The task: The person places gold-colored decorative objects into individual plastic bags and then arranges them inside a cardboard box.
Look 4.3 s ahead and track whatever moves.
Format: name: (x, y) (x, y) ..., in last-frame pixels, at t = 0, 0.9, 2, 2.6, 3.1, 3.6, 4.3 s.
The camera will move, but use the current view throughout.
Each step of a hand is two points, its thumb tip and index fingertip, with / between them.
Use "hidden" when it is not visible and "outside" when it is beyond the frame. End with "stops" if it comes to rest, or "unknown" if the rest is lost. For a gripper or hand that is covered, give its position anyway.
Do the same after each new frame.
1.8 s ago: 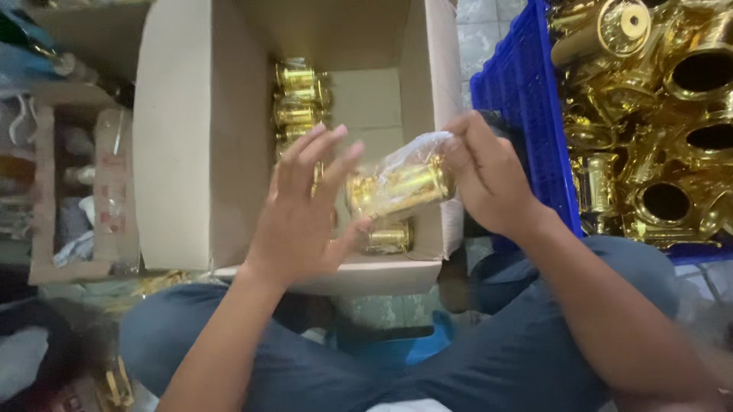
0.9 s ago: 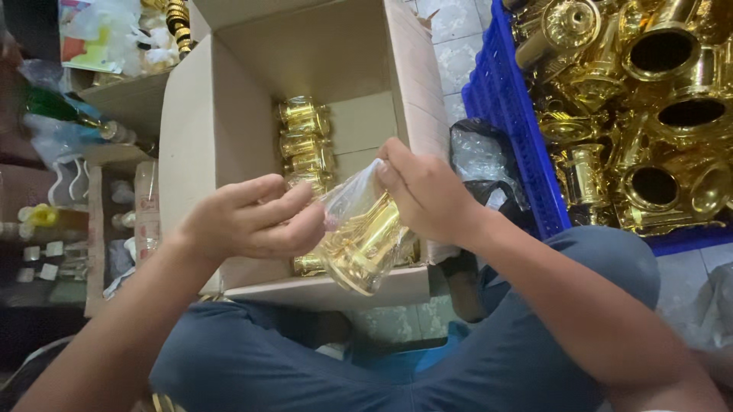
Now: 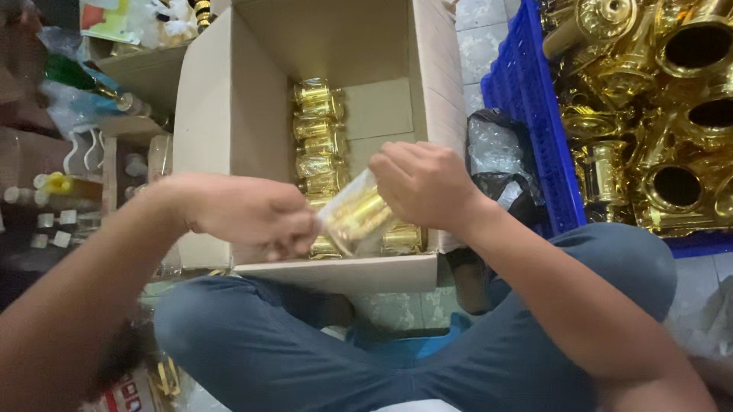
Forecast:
gold trophy cup: (361, 217) (385, 255) (364, 210) (362, 220) (352, 204) (360, 194) (369, 198)
clear plastic bag: (355, 208) (385, 240) (361, 192) (357, 191) (351, 180) (361, 173) (370, 184)
left hand: (305, 226)/(293, 257) (380, 202)/(388, 235) (364, 182)/(370, 188) (361, 180)/(366, 200) (360, 177)/(356, 169) (357, 171)/(356, 174) (360, 180)/(367, 177)
right hand: (380, 171)/(372, 172) (399, 218)/(399, 216) (371, 181)/(365, 163) (378, 179)/(363, 163) (361, 170)/(339, 149) (376, 168)/(367, 163) (387, 182)/(380, 190)

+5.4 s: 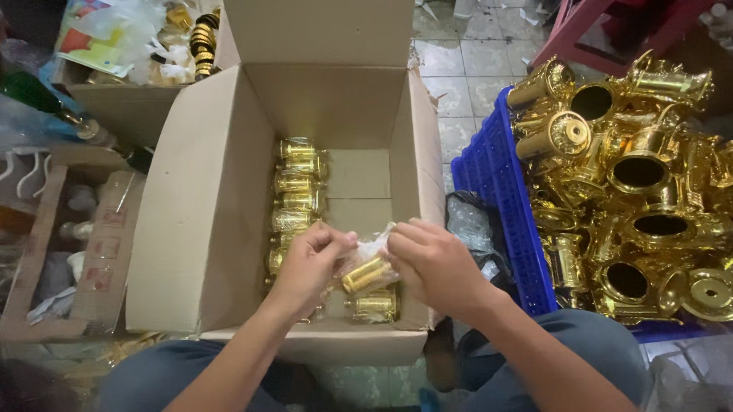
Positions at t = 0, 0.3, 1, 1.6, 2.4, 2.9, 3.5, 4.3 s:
gold trophy cup: (368, 275) (374, 252) (377, 261) (372, 261) (363, 265) (357, 253) (348, 243) (371, 241)
clear plastic bag: (368, 263) (372, 248) (376, 253) (371, 251) (363, 255) (359, 244) (354, 234) (367, 233)
left hand: (363, 237)/(363, 253) (357, 237)/(362, 252) (362, 254)/(354, 259) (345, 242)/(339, 253) (354, 248)/(342, 226) (360, 266)/(345, 224) (354, 261)/(332, 215) (350, 230)/(372, 248)
right hand: (388, 254)/(399, 263) (381, 242)/(393, 248) (389, 235)/(389, 233) (385, 217)/(388, 227) (386, 228)/(387, 237) (389, 227)/(385, 226) (397, 227)/(392, 206) (365, 262)/(355, 248)

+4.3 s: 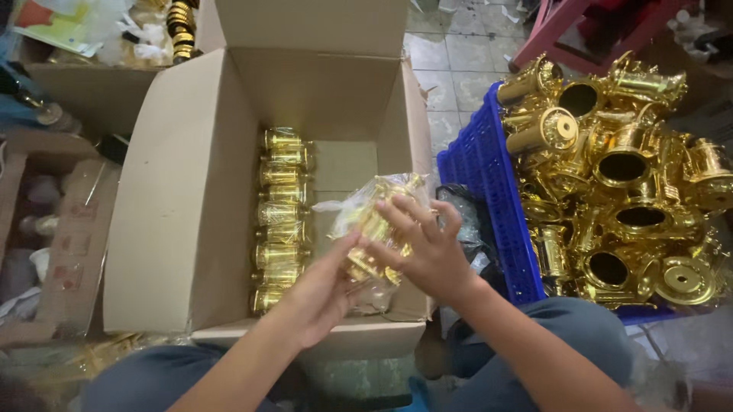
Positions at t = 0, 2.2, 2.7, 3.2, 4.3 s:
gold trophy cup: (378, 235) hidden hidden (332, 212) (439, 237)
clear plastic bag: (373, 227) hidden hidden (332, 213) (439, 237)

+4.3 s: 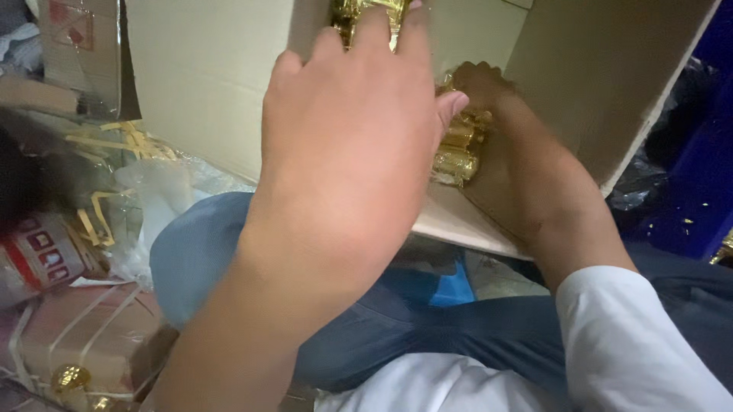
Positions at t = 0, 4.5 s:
gold trophy cup: (460, 101) (385, 140)
clear plastic bag: (460, 101) (386, 139)
left hand: (456, 99)/outside (190, 142)/(161, 93)
right hand: (449, 102)/(458, 84) outside

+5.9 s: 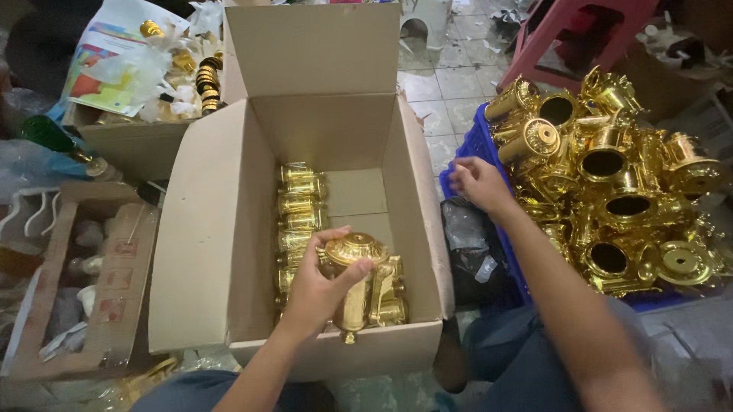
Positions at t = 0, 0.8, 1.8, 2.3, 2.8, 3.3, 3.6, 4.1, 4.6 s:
gold trophy cup: (354, 280) (337, 262) (376, 319) (353, 297) (354, 303) (347, 284) (357, 283) (381, 267) (442, 205)
clear plastic bag: hidden hidden (399, 267) (405, 210) (370, 244) (360, 212) (358, 204) (337, 236) (297, 219)
left hand: (368, 260)/(342, 237) (353, 246)/(331, 219) (381, 330)/(384, 263) (356, 312)/(364, 231) (369, 303)/(366, 254) (369, 261)/(318, 217) (366, 257)/(313, 214) (326, 234)/(329, 233) (293, 235)/(292, 211)
right hand: (457, 167)/(453, 161) (464, 254)/(472, 256) (395, 254)/(397, 235) (449, 224)/(422, 212) (405, 251)/(387, 260) (392, 254)/(378, 227) (355, 316)/(355, 252) (376, 294)/(376, 234) (448, 204)/(470, 161)

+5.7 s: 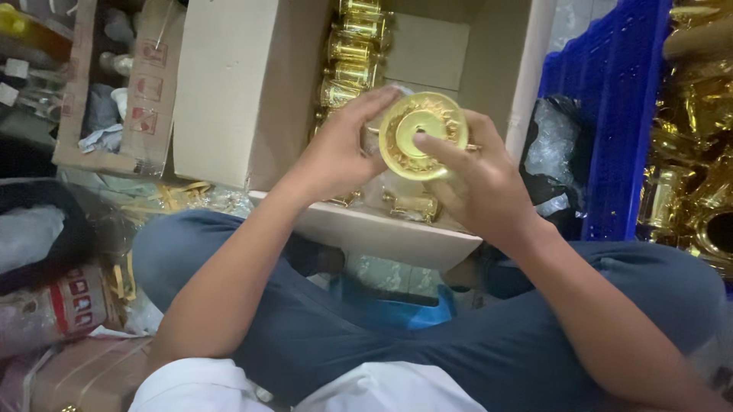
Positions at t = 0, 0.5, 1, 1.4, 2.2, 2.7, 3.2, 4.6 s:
gold trophy cup: (423, 137) (417, 138) (400, 137) (434, 133) (399, 166) (414, 218) (393, 177) (414, 167)
clear plastic bag: (395, 149) (410, 125) (447, 143) (492, 125) (430, 141) (435, 190) (424, 163) (455, 127)
left hand: (409, 157)/(401, 87) (397, 174)/(432, 117) (479, 214)/(503, 203) (412, 151)/(389, 58) (395, 157)/(384, 127) (409, 214)/(417, 151) (394, 165)/(386, 115) (407, 152)/(391, 107)
right hand: (426, 178)/(421, 140) (429, 144)/(418, 144) (428, 155)/(420, 116) (444, 145)/(459, 105) (438, 193)/(449, 103) (409, 198)/(410, 184) (460, 200)/(447, 140) (620, 83)/(621, 69)

